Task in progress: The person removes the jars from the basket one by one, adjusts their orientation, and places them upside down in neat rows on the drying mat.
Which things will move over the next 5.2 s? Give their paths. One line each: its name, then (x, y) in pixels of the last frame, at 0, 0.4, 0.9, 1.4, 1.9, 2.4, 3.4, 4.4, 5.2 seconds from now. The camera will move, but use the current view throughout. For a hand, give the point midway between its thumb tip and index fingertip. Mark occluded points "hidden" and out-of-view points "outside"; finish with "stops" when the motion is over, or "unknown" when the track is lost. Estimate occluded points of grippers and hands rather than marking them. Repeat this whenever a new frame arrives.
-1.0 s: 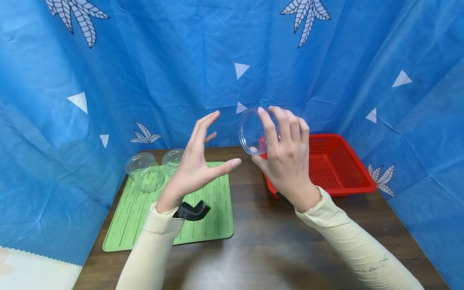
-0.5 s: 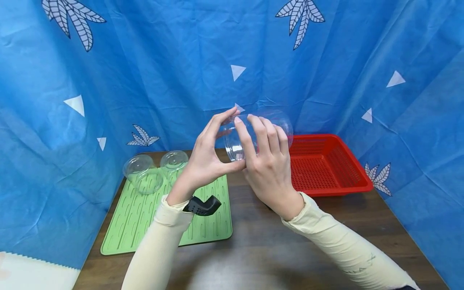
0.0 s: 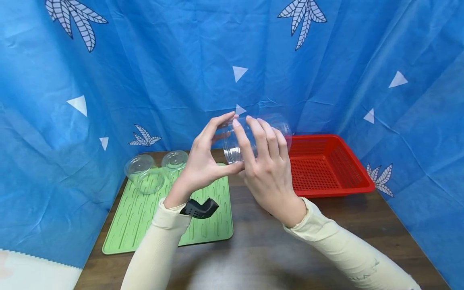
clear plastic jar: (257, 139) (244, 142) (251, 152) (249, 157) (241, 154) (228, 145) (213, 147) (206, 163) (204, 164)
left hand: (240, 139) (230, 143) (231, 151) (230, 152) (220, 151) (198, 153) (151, 205) (138, 227) (139, 228)
right hand: (240, 138) (252, 155) (270, 144) (265, 148) (258, 146) (239, 136) (211, 139) (199, 155) (196, 156)

